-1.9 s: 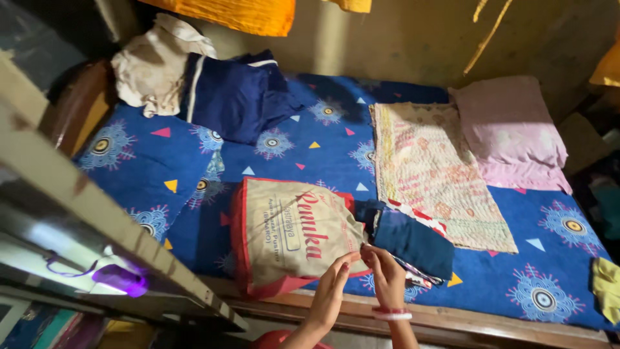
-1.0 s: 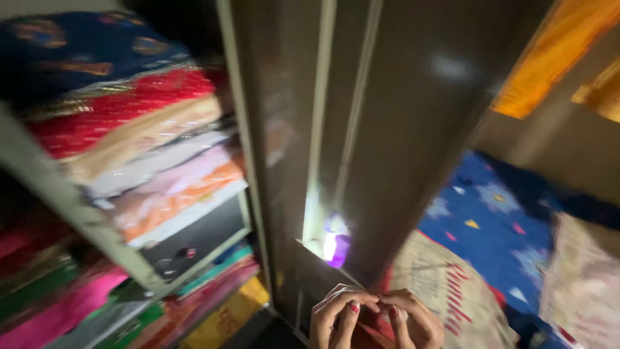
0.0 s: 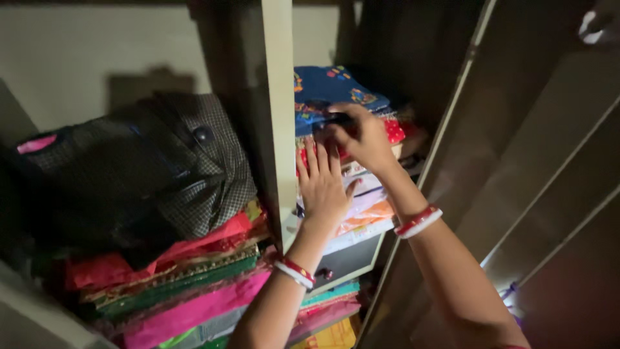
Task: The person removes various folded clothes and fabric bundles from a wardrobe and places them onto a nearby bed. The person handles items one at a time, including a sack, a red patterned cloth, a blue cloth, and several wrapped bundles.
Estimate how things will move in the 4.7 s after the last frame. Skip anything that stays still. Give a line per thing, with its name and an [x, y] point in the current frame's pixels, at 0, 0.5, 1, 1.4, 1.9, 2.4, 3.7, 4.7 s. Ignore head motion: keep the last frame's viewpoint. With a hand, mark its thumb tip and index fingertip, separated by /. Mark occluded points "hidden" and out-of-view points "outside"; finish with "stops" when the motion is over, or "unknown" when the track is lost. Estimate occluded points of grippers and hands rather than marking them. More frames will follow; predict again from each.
blue cloth with colorful motifs: [334, 92] [341, 92] [339, 88] [338, 89] [337, 94] [342, 91] [341, 91] [417, 76]
left hand: [362, 178]/[329, 142] [357, 185]/[329, 149] [357, 184]/[328, 145] [355, 186]/[328, 146] [354, 189]/[328, 147] [355, 190]/[330, 148] [353, 193]/[330, 151] [357, 200]/[336, 152]
right hand: [335, 130]/[334, 108] [316, 106]/[323, 93] [311, 98]/[324, 108] [308, 109]/[319, 98] [336, 85]/[336, 92] [321, 107]/[333, 97] [312, 123]/[309, 96] [441, 73]/[412, 60]

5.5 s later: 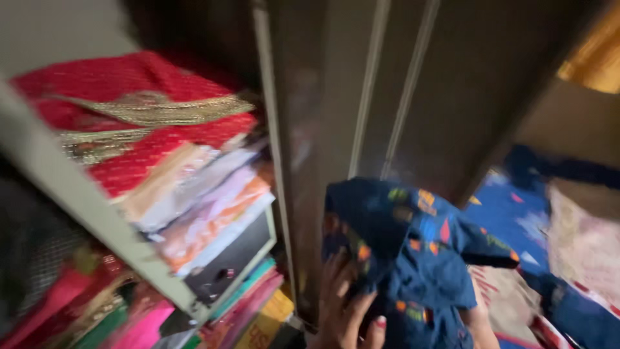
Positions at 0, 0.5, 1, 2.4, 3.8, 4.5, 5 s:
blue cloth with colorful motifs: [409, 260] [531, 337] outside [619, 329] stops
red dotted cloth with gold trim: [145, 111] [145, 111] [145, 111] [145, 111] [145, 111] [183, 116] [171, 79]
left hand: [380, 314]/[372, 285] [562, 347]/[572, 303] outside/[610, 320] [589, 326]/[595, 316] [241, 205]/[206, 177] [241, 221]/[209, 189] [243, 226]/[209, 188]
right hand: [462, 265]/[436, 259] outside outside [604, 331]/[601, 319] [241, 202]/[231, 168] [196, 152]/[158, 116] [206, 83]/[197, 79]

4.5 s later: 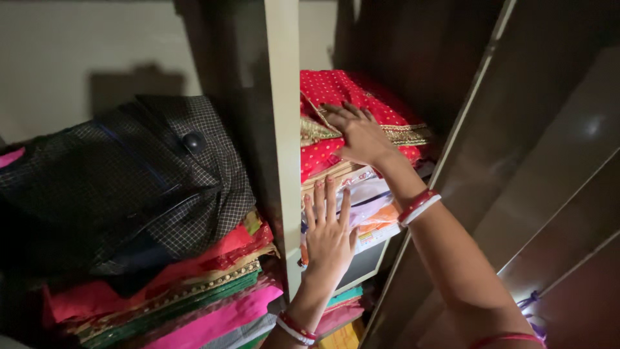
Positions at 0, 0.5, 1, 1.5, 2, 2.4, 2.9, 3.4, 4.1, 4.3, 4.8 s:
red dotted cloth with gold trim: [349, 118] [356, 86] [384, 173] outside outside outside outside outside stops
left hand: [360, 226]/[346, 187] [361, 231]/[347, 186] [372, 240]/[349, 227] outside outside outside outside outside outside outside [430, 326]/[433, 308]
right hand: [343, 151]/[327, 113] [380, 96]/[372, 91] [425, 199]/[423, 182] outside outside outside outside outside outside outside [478, 348]/[470, 338]

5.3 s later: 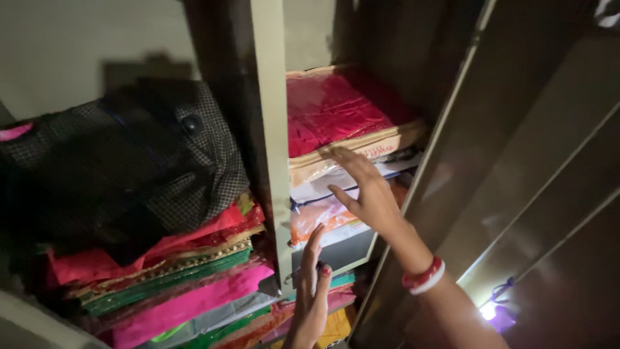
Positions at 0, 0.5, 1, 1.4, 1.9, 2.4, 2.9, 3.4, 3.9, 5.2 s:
red fabric in clear beige-edged cover: [344, 114] [340, 111] [348, 99] [368, 75] [372, 93] [409, 100] [478, 180] outside outside outside
left hand: [326, 264]/[320, 229] [309, 251]/[310, 211] [303, 252]/[309, 210] [304, 254]/[314, 211] [308, 264]/[321, 216] [318, 270]/[326, 219] [369, 308]/[347, 237] outside/[414, 301] outside outside
right hand: [332, 188]/[333, 157] [317, 171]/[309, 128] [354, 118]/[348, 105] [414, 102]/[419, 85] [425, 157]/[431, 150] [446, 184]/[456, 174] [544, 278]/[549, 289] outside unknown

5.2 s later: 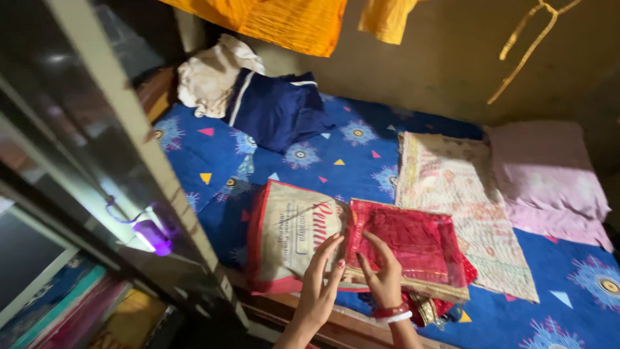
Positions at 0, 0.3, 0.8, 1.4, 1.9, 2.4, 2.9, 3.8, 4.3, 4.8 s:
left hand: [341, 261]/[339, 237] [314, 268]/[316, 242] [177, 278]/[191, 269] outside outside outside outside outside outside outside
right hand: [358, 255]/[366, 232] [345, 251]/[346, 232] [258, 250]/[251, 243] [59, 293]/[37, 287] outside outside outside outside outside outside

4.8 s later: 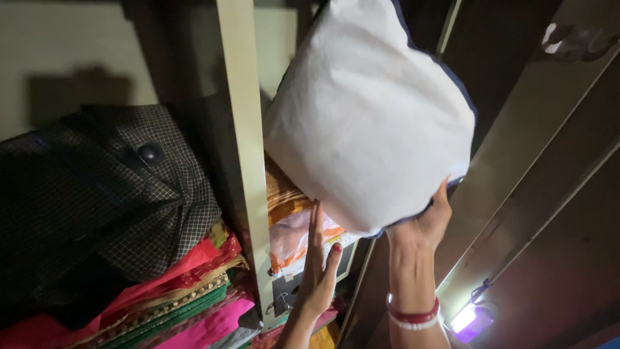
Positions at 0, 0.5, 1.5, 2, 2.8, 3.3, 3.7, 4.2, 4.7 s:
dark teal fabric in white-backed clear cover: [370, 126] [426, 218] outside outside outside outside stops
left hand: [338, 244]/[316, 206] [349, 287]/[309, 239] outside outside outside outside outside outside outside
right hand: [447, 172]/[426, 153] [516, 304]/[494, 276] outside outside outside outside outside outside outside

